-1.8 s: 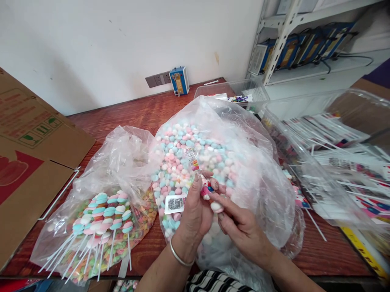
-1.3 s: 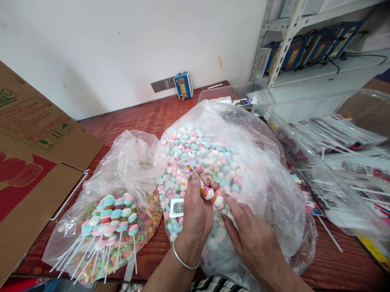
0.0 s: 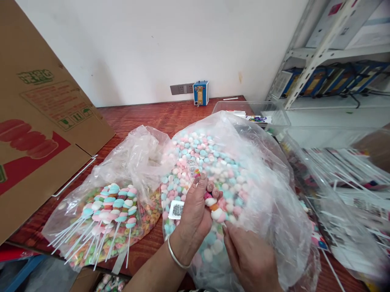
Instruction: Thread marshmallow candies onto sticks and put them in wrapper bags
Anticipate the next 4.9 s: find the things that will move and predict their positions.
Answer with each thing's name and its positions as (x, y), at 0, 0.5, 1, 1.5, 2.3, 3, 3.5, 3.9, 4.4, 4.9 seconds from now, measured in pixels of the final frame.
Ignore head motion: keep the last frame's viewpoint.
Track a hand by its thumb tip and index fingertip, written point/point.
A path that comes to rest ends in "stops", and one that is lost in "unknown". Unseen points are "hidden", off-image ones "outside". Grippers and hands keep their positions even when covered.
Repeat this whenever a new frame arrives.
pink and white marshmallow skewer: (213, 205) (213, 206) (213, 199) (219, 192) (217, 196) (217, 199) (214, 202) (212, 193) (209, 188) (211, 189)
clear printed wrapper bag: (201, 182) (199, 178) (204, 180) (212, 174) (210, 176) (209, 178) (202, 181) (200, 172) stops
left hand: (207, 174)/(206, 182) (194, 174)/(208, 183) (202, 177)/(208, 174) (219, 189)/(214, 174) (220, 192)/(224, 184) (209, 184)/(211, 172) (204, 171)/(209, 169) (202, 169)/(208, 170) (208, 171)/(207, 163) (198, 161)/(203, 159)
right hand: (224, 232)/(222, 231) (228, 224)/(222, 235) (230, 221)/(223, 227) (232, 220)/(224, 226) (226, 228)/(221, 231) (227, 230)/(224, 235) (222, 222)/(219, 232) (222, 213)/(219, 213) (221, 203)/(218, 214) (223, 212)/(221, 219)

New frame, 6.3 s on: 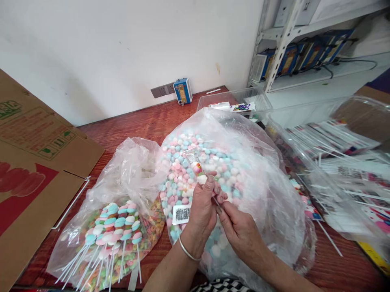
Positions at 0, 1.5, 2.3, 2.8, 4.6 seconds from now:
pink and white marshmallow skewer: (203, 180) (215, 172) (222, 172) (213, 171) (206, 203)
clear printed wrapper bag: (199, 170) (214, 169) (222, 170) (213, 170) (205, 201)
left hand: (208, 174)/(213, 172) (223, 185)/(224, 181) (225, 187)/(227, 191) (219, 183)/(217, 183) unknown
right hand: (221, 212)/(221, 222) (223, 201)/(218, 210) (228, 189)/(228, 197) (222, 195)/(221, 198) (216, 219)/(213, 215)

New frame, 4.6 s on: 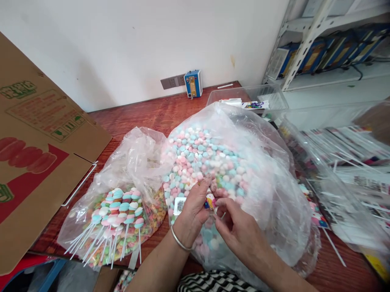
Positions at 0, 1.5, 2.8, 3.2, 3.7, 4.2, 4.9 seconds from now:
pink and white marshmallow skewer: (209, 197) (216, 215) (213, 195) (207, 190) (219, 193) (258, 204) (259, 197)
clear printed wrapper bag: (208, 195) (215, 213) (211, 190) (206, 187) (219, 190) (258, 200) (259, 195)
right hand: (218, 214)/(216, 210) (229, 242)/(227, 248) (224, 209)/(224, 226) (225, 237)/(221, 251) unknown

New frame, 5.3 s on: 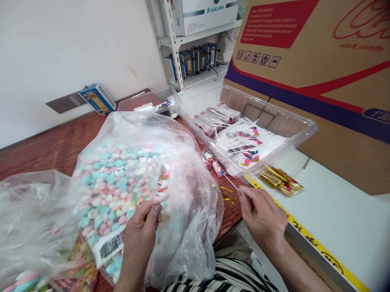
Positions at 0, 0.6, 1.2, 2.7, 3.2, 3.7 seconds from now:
pink and white marshmallow skewer: (163, 183) (176, 189) (161, 183) outside outside hidden
clear printed wrapper bag: (163, 181) (178, 186) (161, 181) outside outside hidden
gold twist tie: (239, 193) (171, 210) (162, 207) hidden hidden hidden
left hand: (164, 204)/(166, 206) (169, 212)/(169, 204) (159, 206)/(162, 203) outside/(145, 245) outside/(129, 285) outside
right hand: (241, 193)/(238, 189) (179, 219)/(174, 218) (165, 210)/(163, 204) (151, 242)/(150, 253) unknown

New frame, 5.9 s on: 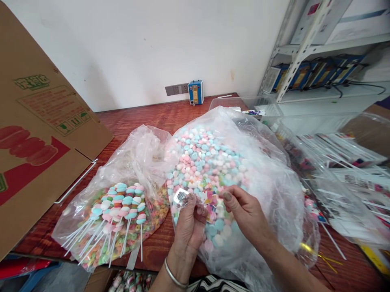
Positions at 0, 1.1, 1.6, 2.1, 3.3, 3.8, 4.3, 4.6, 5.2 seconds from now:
clear printed wrapper bag: (202, 200) (179, 217) (114, 256) (59, 286) (127, 227) (144, 224) (155, 224) (162, 220) (178, 200)
blue and pink marshmallow skewer: hidden hidden hidden hidden (178, 216) (192, 223) (199, 235) (202, 231) (207, 210)
right hand: (223, 192)/(224, 206) (220, 223)/(219, 229) unknown

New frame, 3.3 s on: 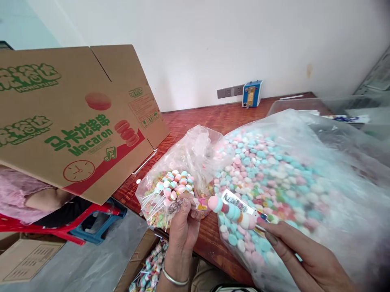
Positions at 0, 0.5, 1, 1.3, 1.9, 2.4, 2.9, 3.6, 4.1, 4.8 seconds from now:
clear printed wrapper bag: (189, 204) (203, 207) (212, 211) (218, 209) (233, 198) (238, 198) (243, 192) (242, 193) (242, 189) (245, 190)
blue and pink marshmallow skewer: (233, 213) (247, 225) (253, 240) (259, 238) (264, 219) (267, 218) (265, 219) (261, 214) (269, 216) (267, 214)
left hand: (187, 198)/(187, 204) (208, 201)/(206, 206) (222, 205)/(218, 208) (224, 205)/(220, 208) (238, 192)/(234, 195) (243, 189)/(237, 190) (250, 191)/(250, 193) (244, 186)/(252, 197) (248, 185)/(249, 179) (254, 186)/(258, 189)
right hand: (270, 241)/(256, 227) (297, 261)/(281, 244) (296, 263)/(290, 281) (302, 268)/(303, 289) (299, 260)/(298, 269) (303, 257)/(303, 268) (298, 246)/(291, 263) (285, 248)/(284, 257) (294, 240)/(288, 253) (291, 239)/(285, 250)

